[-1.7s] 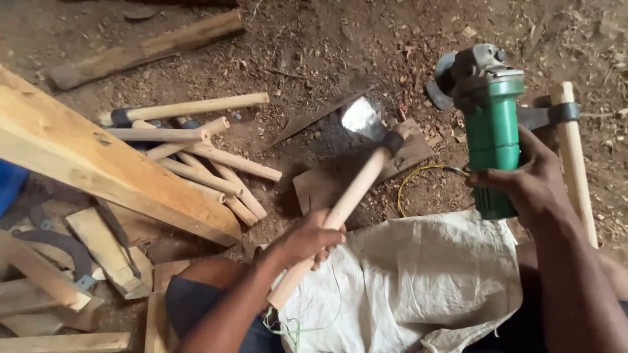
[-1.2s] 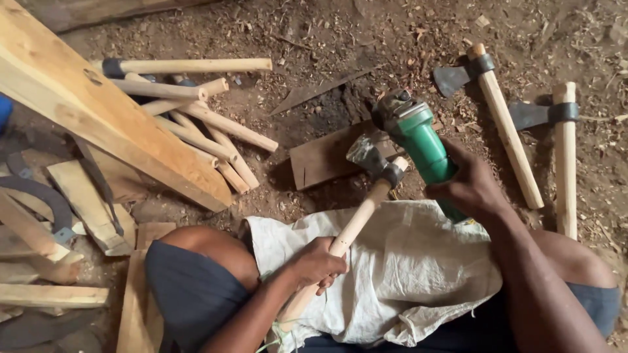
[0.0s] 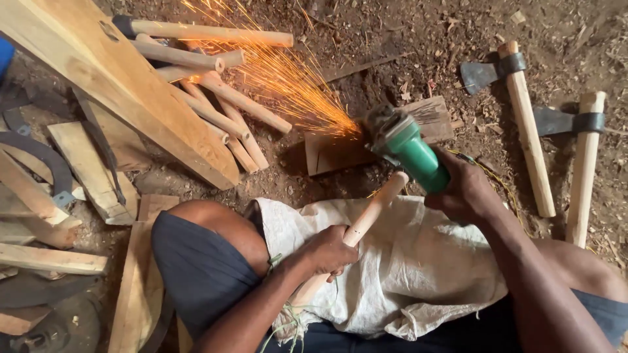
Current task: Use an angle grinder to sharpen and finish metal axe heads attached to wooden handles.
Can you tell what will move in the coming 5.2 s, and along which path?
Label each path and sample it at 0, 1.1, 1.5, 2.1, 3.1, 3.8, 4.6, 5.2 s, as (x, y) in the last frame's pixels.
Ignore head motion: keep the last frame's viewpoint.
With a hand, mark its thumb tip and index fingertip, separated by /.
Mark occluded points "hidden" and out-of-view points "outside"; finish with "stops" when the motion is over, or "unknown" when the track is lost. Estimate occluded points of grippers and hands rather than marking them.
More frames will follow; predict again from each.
green angle grinder: (412, 155) (417, 155) (415, 155) (409, 163) (406, 159) (508, 139) (423, 159) (437, 153)
axe with wooden handle: (355, 233) (357, 235) (356, 234) (355, 237) (354, 233) (301, 136) (289, 128) (287, 133)
left hand: (356, 257)/(352, 248) (354, 257)/(350, 245) (352, 256)/(345, 241) (358, 254)/(349, 249) (356, 252)/(348, 245) (283, 157)/(279, 137) (267, 135)/(272, 123) (265, 137)/(273, 125)
right hand: (430, 201)/(426, 144) (429, 205)/(436, 150) (434, 208)/(438, 150) (427, 215)/(426, 156) (426, 211)/(421, 154) (487, 184)/(514, 138) (431, 207)/(439, 147) (444, 197)/(452, 143)

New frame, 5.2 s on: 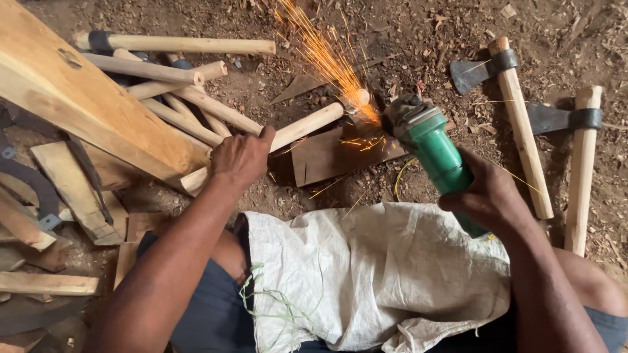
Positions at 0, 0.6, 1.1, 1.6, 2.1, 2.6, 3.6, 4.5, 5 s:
green angle grinder: (434, 157) (421, 167) (456, 149) (555, 155) outside outside outside (459, 162) (425, 154)
axe with wooden handle: (282, 139) (280, 135) (287, 146) (187, 83) (169, 60) stops
axe with wooden handle: (520, 126) (520, 126) (520, 126) (520, 126) (520, 126) (544, 129) (272, 166) (274, 150) (278, 152)
left hand: (255, 148)/(262, 135) (252, 145)/(259, 135) (266, 169)/(266, 148) (226, 84)/(214, 104) (476, 166)/(473, 173) (537, 144)/(502, 138) (270, 167)/(271, 143) (289, 150)/(296, 144) (285, 153)/(287, 154)
right hand: (443, 205)/(450, 146) (432, 217)/(441, 155) (453, 196)/(467, 146) unknown

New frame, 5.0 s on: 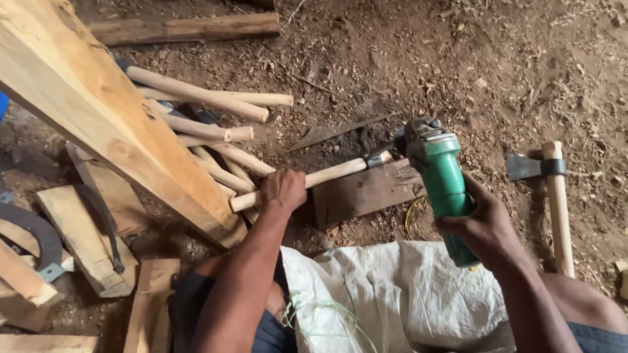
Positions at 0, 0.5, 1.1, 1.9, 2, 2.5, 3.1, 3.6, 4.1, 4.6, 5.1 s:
green angle grinder: (442, 181) (441, 175) (444, 174) (457, 169) (440, 172) (442, 171) (476, 185) (454, 183) (429, 190) (427, 187) (431, 184)
axe with wooden handle: (314, 178) (318, 174) (317, 177) (318, 179) (316, 181) (317, 180) (311, 162) (308, 164) (309, 164) (306, 168) (304, 166)
left hand: (296, 185)/(296, 185) (298, 181)/(298, 181) (300, 184)/(301, 182) (301, 185)/(302, 185) (300, 186)/(301, 184) (301, 186)/(301, 182) (289, 169)/(288, 152) (289, 174)/(292, 166) (293, 176)/(294, 167) (295, 178)/(296, 170) (290, 177)/(293, 173)
right hand: (435, 224)/(457, 171) (435, 217)/(451, 167) (437, 216)/(452, 168) (451, 211)/(465, 159) (440, 215)/(455, 165) (442, 213)/(454, 163) (468, 226)/(489, 174) (450, 223)/(464, 168) (431, 226)/(437, 168) stops

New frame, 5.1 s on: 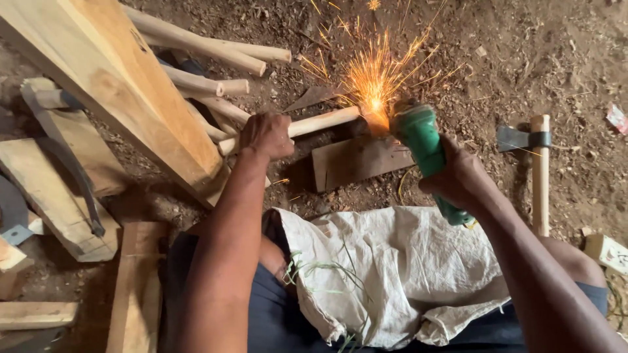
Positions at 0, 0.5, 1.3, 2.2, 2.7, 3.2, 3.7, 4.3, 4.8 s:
axe with wooden handle: (302, 127) (304, 127) (303, 124) (310, 128) (311, 123) (315, 123) (312, 124) (314, 125) (310, 120)
left hand: (275, 144)/(278, 140) (292, 141)/(285, 133) (305, 125)/(284, 130) (304, 125)/(286, 130) (302, 124)/(285, 134) (300, 124)/(282, 136) (301, 124)/(285, 132) (304, 122)/(288, 128) (305, 120)/(289, 127)
right hand: (425, 189)/(431, 141) (416, 188)/(420, 140) (412, 188)/(420, 139) (417, 182)/(431, 134) (429, 183)/(434, 138) (434, 184)/(437, 140) (429, 187)/(436, 143) (423, 187)/(436, 144) (417, 187)/(427, 144)

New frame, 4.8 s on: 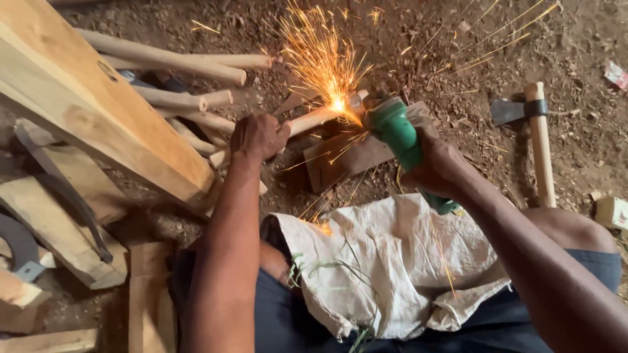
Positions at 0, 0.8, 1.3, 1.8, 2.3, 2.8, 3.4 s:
left hand: (289, 127)/(275, 135) (293, 130)/(279, 135) (363, 123)/(361, 147) (414, 147)/(421, 159) (418, 138)/(423, 151) (407, 137)/(414, 142) (417, 135)/(424, 145)
right hand: (407, 182)/(413, 137) (404, 178)/(409, 139) (408, 174)/(413, 129) (400, 196)/(406, 155) (400, 191)/(405, 149) (394, 186)/(403, 146) (403, 189)/(411, 155)

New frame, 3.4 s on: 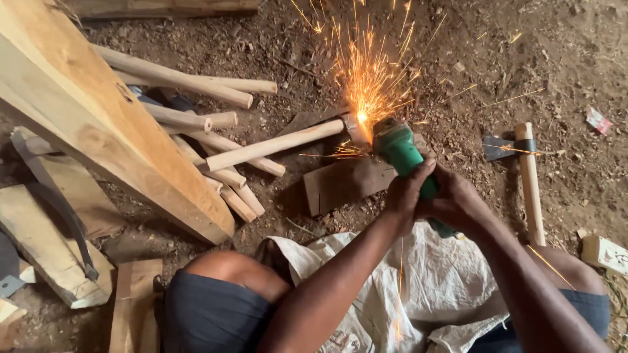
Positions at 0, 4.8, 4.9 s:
green angle grinder: (408, 165) (489, 175) (464, 168)
left hand: (429, 159)/(434, 169) (530, 209)/(490, 175) (502, 197)/(468, 162)

